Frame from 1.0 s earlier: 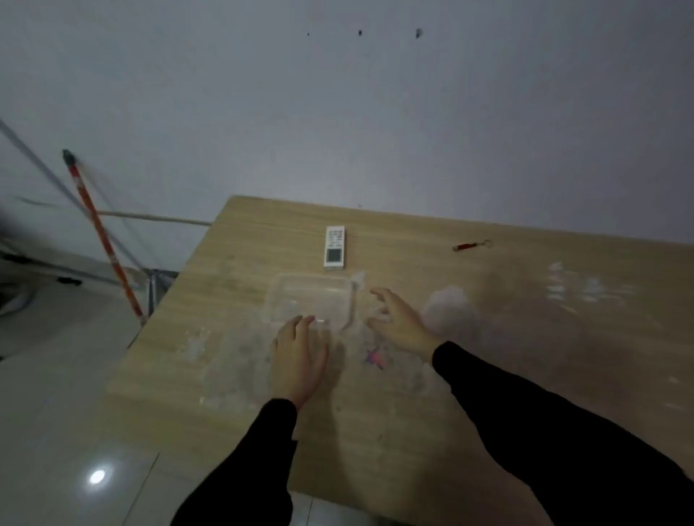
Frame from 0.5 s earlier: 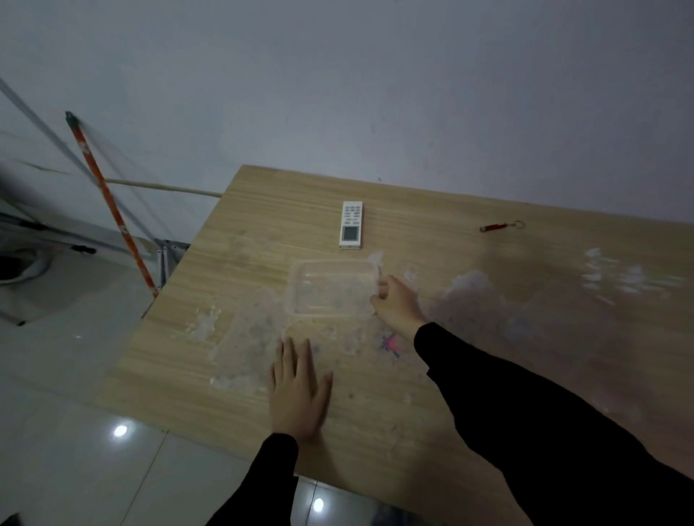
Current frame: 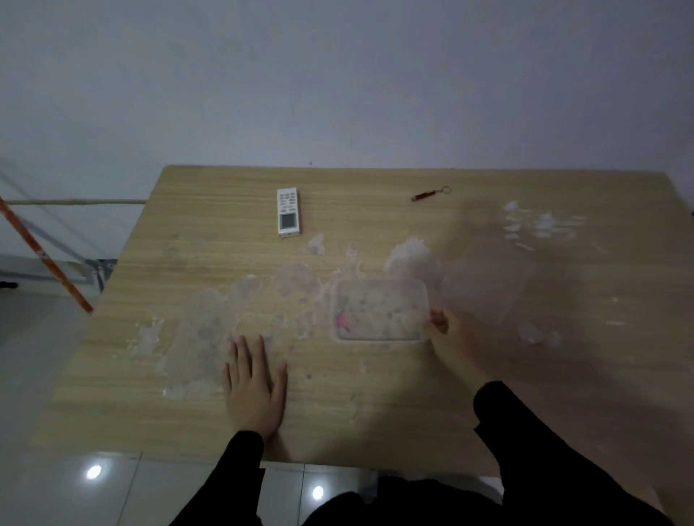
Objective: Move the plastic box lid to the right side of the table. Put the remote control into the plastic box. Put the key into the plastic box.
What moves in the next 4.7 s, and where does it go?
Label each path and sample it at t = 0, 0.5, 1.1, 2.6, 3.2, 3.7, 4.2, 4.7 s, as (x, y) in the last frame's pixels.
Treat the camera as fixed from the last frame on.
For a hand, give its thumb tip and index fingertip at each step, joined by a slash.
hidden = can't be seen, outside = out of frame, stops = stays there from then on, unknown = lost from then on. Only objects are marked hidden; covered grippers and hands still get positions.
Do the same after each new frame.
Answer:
clear plastic box: (381, 310) (403, 315) stops
white remote control: (287, 212) (287, 212) (289, 205) (401, 326) (397, 332) stops
red key with ring: (428, 194) (428, 194) (428, 194) (428, 194) (428, 194) (428, 194) (436, 194) (404, 268)
left hand: (280, 364)/(257, 339) (282, 354)/(266, 339) (305, 224)/(277, 226) (379, 334)/(379, 313) (364, 295)/(368, 282) (338, 259)/(334, 248) (338, 261)/(334, 247) (402, 284)/(409, 272)
right hand: (424, 320)/(425, 321) (450, 328)/(449, 322) (455, 319)/(442, 331) (449, 339)/(454, 311) (452, 301)/(451, 284) (438, 214)/(435, 196) (438, 204)/(437, 203) (406, 281)/(408, 283)

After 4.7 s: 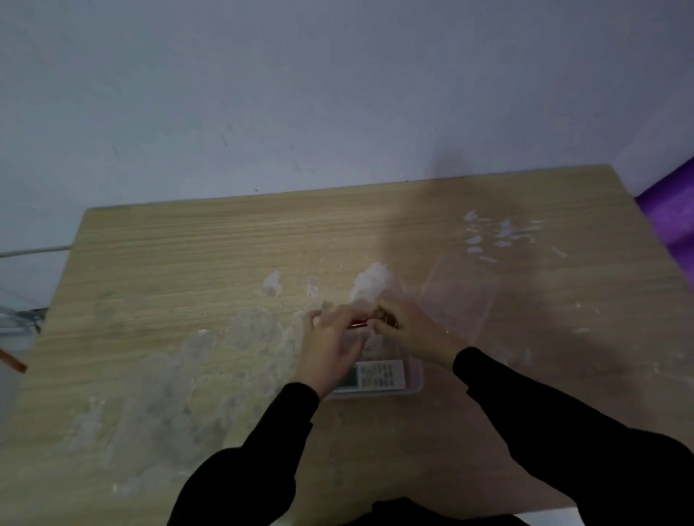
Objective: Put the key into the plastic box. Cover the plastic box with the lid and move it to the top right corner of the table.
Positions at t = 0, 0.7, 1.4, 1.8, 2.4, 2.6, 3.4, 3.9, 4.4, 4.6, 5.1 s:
clear plastic box: (372, 361) (372, 361) (372, 361) (372, 361) (372, 361) (372, 361) (372, 361) (372, 361) (367, 361) (369, 368) (429, 343)
translucent plastic lid: (459, 295) (459, 295) (437, 273) (383, 314) (366, 353) (366, 356) (361, 355) (359, 354) (368, 354) (371, 362) (429, 338)
white remote control: (370, 375) (370, 375) (370, 375) (370, 375) (370, 375) (370, 375) hidden hidden (368, 377) (370, 385) (429, 360)
red key with ring: (363, 322) (361, 353) (372, 376) (372, 376) (372, 376) (372, 376) hidden hidden (340, 358) (338, 361) (440, 324)
left hand: (366, 330)/(371, 315) (343, 346)/(345, 346) (363, 324)/(361, 319) (333, 328)/(328, 319) (315, 382)/(311, 372) (314, 388)/(314, 377) (370, 362)/(347, 323) (363, 350)/(353, 309) (339, 340)/(335, 316) (343, 345)/(328, 318) (393, 309)/(391, 312)
right hand: (370, 324)/(372, 326) (383, 343)/(379, 343) (451, 287)/(456, 291) (441, 326)/(436, 317) (421, 357)/(411, 336) (411, 350)/(414, 315) (370, 350)/(376, 314) (365, 351)/(372, 318) (391, 341)/(403, 318) (407, 352)/(423, 332) (487, 320)/(480, 317)

